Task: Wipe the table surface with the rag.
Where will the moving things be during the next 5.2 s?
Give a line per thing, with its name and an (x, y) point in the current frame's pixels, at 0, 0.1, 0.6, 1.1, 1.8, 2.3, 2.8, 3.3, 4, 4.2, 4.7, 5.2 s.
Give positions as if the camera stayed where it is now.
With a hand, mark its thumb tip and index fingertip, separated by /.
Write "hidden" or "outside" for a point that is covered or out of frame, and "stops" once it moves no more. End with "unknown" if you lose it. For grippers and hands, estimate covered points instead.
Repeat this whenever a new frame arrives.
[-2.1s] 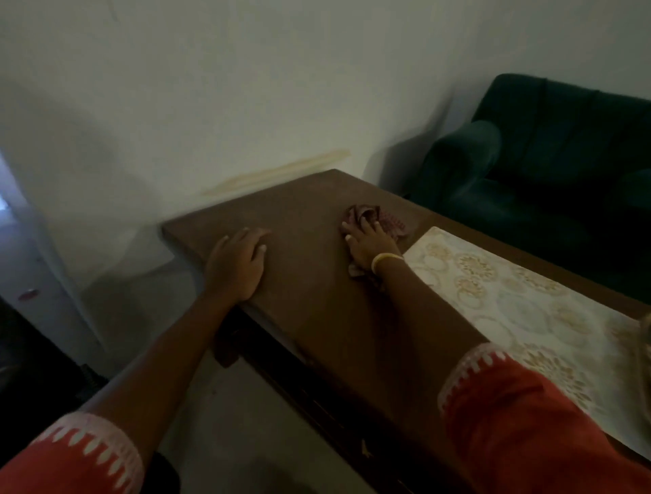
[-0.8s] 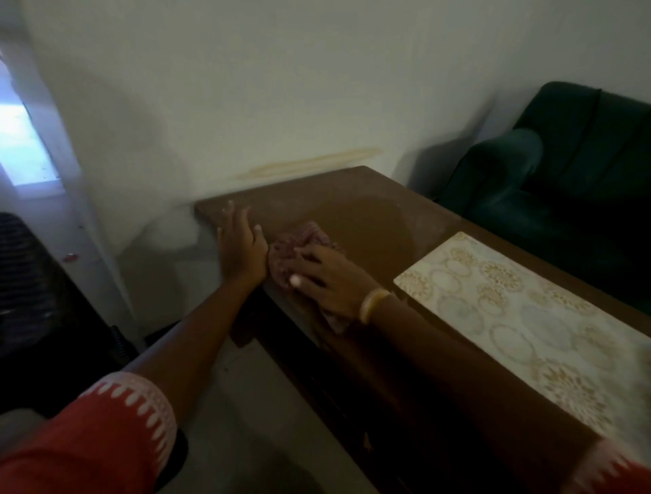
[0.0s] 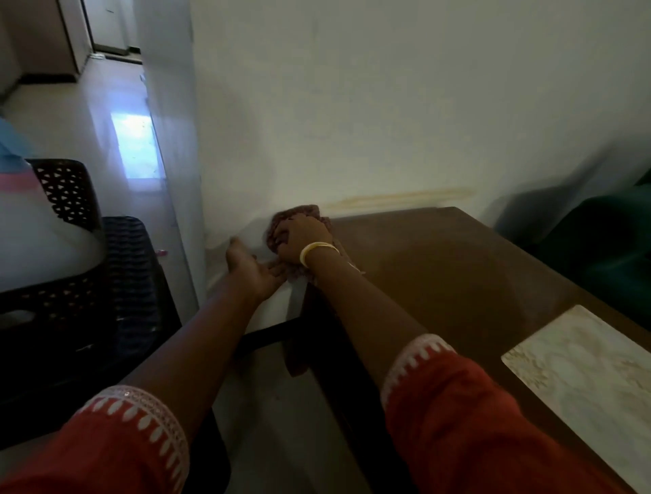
maroon checked rag: (297, 232) (293, 235) (364, 240) (353, 239) (397, 230) (469, 245) (423, 220) (496, 254) (500, 250) (550, 271) (557, 290) (551, 288)
left hand: (241, 235)/(263, 252) (245, 229)/(268, 245) (310, 209)/(305, 234) (301, 206)/(301, 234) (366, 206)/(360, 211) (410, 225)/(411, 212) (413, 228)/(419, 216) (415, 227)/(423, 216) (415, 228)/(422, 217) (415, 227)/(423, 218) (415, 226)/(422, 218) (437, 241)/(445, 226)
right hand: (279, 251)/(279, 240) (281, 242)/(280, 235) (358, 247)/(349, 238) (334, 244)/(328, 237) (383, 238)/(376, 233) (473, 220)/(482, 226) (416, 215)/(410, 218) (504, 231)/(504, 242) (492, 271)/(491, 263) (543, 269)/(550, 271) (529, 284)/(545, 283) (514, 294)/(535, 289)

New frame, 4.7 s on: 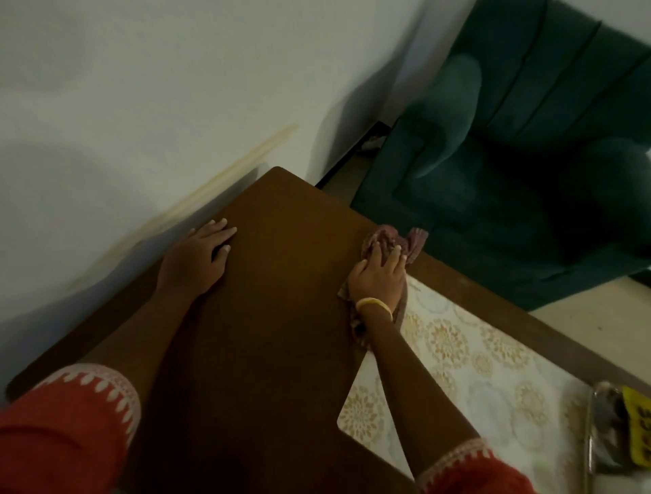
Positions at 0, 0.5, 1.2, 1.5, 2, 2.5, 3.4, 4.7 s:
maroon checked rag: (384, 263) (377, 275) (442, 292) (464, 305) (340, 238) (243, 409) (205, 239) (114, 452)
left hand: (225, 245)/(232, 224) (257, 257)/(262, 228) (345, 282)/(346, 257) (346, 281)/(347, 257) (297, 271)/(307, 259) (162, 402)/(159, 364) (17, 330)/(54, 327) outside/(45, 460)
right hand: (361, 267)/(375, 252) (347, 297)/(366, 275) (452, 265)/(455, 266) (468, 270)/(472, 274) (323, 268)/(317, 248) (250, 448)/(230, 418) (167, 247)/(175, 233) (95, 485)/(56, 450)

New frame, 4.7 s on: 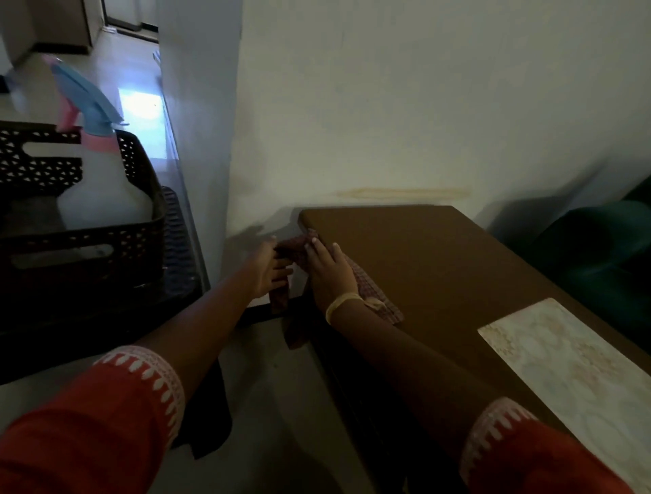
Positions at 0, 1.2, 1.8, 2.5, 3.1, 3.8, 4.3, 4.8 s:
maroon checked rag: (325, 270) outside (435, 437) outside (478, 452) outside hidden hidden
left hand: (277, 239)/(290, 258) (412, 359)/(410, 374) (476, 340)/(473, 334) (523, 481)/(526, 428) (420, 388)/(437, 364) outside outside outside
right hand: (309, 279)/(305, 249) (451, 423)/(469, 449) (465, 351)/(459, 355) outside/(545, 458) (428, 452)/(465, 398) outside outside unknown

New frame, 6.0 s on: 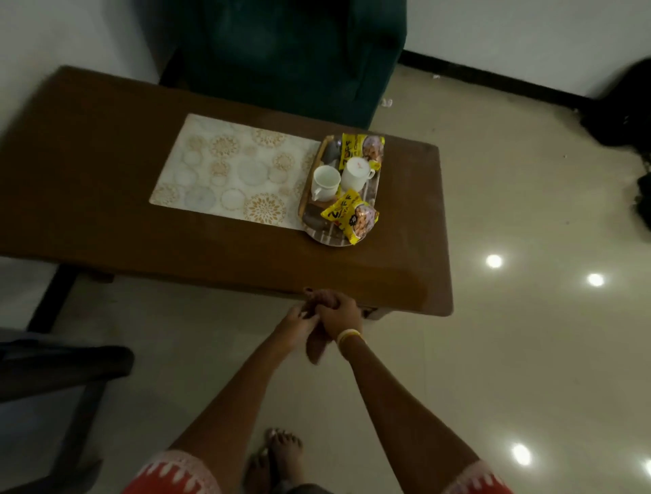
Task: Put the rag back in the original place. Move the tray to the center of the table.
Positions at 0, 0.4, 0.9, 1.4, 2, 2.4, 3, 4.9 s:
maroon checked rag: (318, 324) (88, 337) outside outside outside outside hidden hidden
oval serving tray: (342, 190) (342, 190) (342, 190) (342, 190) (342, 190) (342, 190) (342, 190) (274, 164)
left hand: (321, 316)/(323, 307) (131, 274)/(164, 267) outside outside outside outside (205, 207)/(208, 199) (211, 161)/(212, 168)
right hand: (320, 309)/(319, 295) (165, 277)/(144, 276) outside outside outside outside (247, 214)/(252, 215) (255, 189)/(262, 193)

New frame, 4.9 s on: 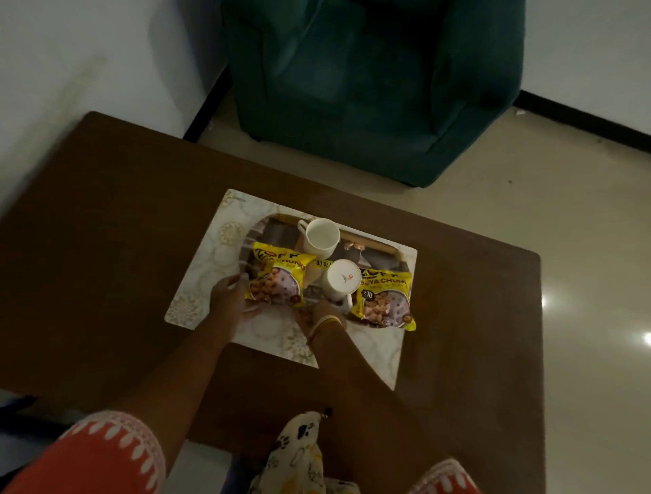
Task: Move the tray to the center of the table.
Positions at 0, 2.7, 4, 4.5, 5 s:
oval serving tray: (325, 271) (307, 255) stops
white cup: (320, 237) (281, 219) (268, 216) stops
yellow soya chunks packet: (278, 275) (202, 244) (312, 266) (309, 261) (308, 260)
yellow soya chunks packet: (384, 298) (384, 298) (356, 288) (358, 284) (362, 284)
left hand: (245, 274)/(246, 275) (182, 250)/(181, 247) (294, 263)/(292, 269) (319, 287)/(317, 253) (323, 290)/(319, 253)
right hand: (298, 307)/(305, 302) (275, 233)/(293, 212) (360, 275)/(376, 283) (336, 283)/(345, 262) (335, 287)/(344, 260)

